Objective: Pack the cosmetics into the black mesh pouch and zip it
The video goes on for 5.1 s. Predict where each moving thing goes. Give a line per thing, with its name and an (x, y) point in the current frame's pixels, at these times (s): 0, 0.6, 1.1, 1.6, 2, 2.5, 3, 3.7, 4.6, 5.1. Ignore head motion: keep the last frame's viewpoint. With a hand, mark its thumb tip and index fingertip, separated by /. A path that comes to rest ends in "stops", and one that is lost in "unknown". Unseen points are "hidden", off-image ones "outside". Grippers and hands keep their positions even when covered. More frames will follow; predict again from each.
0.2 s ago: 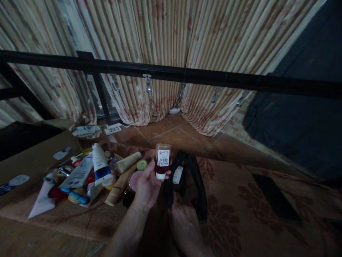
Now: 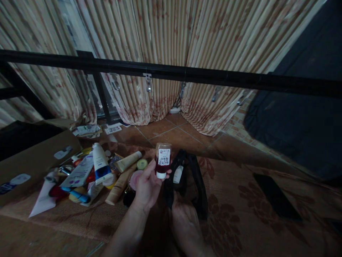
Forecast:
small clear bottle of red liquid with white cap: (163, 161) (165, 161) (165, 161) (166, 160) (168, 162) (173, 165) (178, 169) (162, 158) (172, 163) (168, 160)
left hand: (157, 161)/(164, 158) (159, 162)/(166, 160) (160, 162)/(164, 161) (164, 166)/(164, 159) (168, 170)/(163, 156) (177, 178)/(165, 153) (179, 180)/(173, 156) (168, 170)/(151, 148) (172, 173)/(164, 154) (166, 166)/(164, 160)

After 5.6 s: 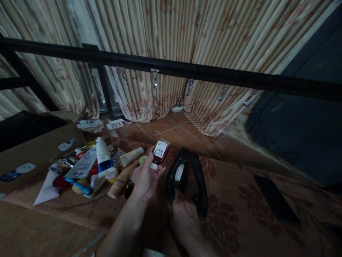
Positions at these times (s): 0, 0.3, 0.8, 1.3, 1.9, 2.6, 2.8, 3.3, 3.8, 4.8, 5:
small clear bottle of red liquid with white cap: (159, 154) (159, 153) (160, 156) (158, 158) (157, 160) (159, 160) (159, 160) (159, 159) (160, 159) (157, 162) (157, 162)
left hand: (154, 154)/(157, 157) (160, 157)/(160, 155) (165, 162)/(162, 157) (162, 164)/(160, 159) (159, 159)/(161, 160) (154, 158)/(160, 158) (155, 158)/(160, 158) (157, 161)/(160, 161) (160, 162)/(159, 159) (157, 155)/(159, 160) (157, 155)/(158, 160)

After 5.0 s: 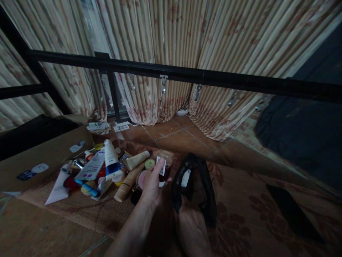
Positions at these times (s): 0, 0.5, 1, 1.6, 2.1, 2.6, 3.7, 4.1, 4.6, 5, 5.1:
left hand: (165, 159)/(165, 165) (164, 159)/(163, 164) (162, 162)/(164, 163) (166, 163)/(164, 162) (162, 158)/(163, 165) (159, 157)/(164, 164) (161, 158)/(166, 166) (175, 167)/(168, 165) (170, 166)/(168, 166) (165, 163)/(167, 167) (162, 161)/(168, 164)

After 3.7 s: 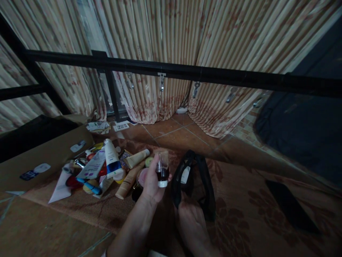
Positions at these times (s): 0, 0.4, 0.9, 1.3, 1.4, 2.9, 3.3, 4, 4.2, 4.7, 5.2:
left hand: (160, 155)/(166, 163) (174, 164)/(167, 162) (169, 163)/(168, 163) (165, 161)/(167, 164) (161, 158)/(168, 161) (162, 157)/(169, 157) (161, 157)/(168, 157) (162, 156)/(169, 158) (162, 156)/(169, 158) (163, 156)/(169, 158) (160, 157)/(168, 158)

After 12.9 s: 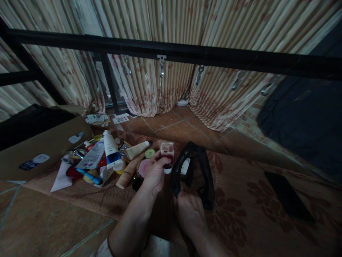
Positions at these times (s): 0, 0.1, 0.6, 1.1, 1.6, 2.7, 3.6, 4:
small clear bottle of red liquid with white cap: (167, 156) (167, 156) (168, 156) (168, 156) (169, 156) (172, 162) (163, 152) (163, 155)
left hand: (171, 160)/(169, 154) (172, 160)/(169, 154) (172, 164)/(171, 156) (172, 165)/(171, 156) (172, 165)/(171, 155) (179, 162)/(176, 154) (164, 150)/(169, 149) (160, 148)/(170, 148)

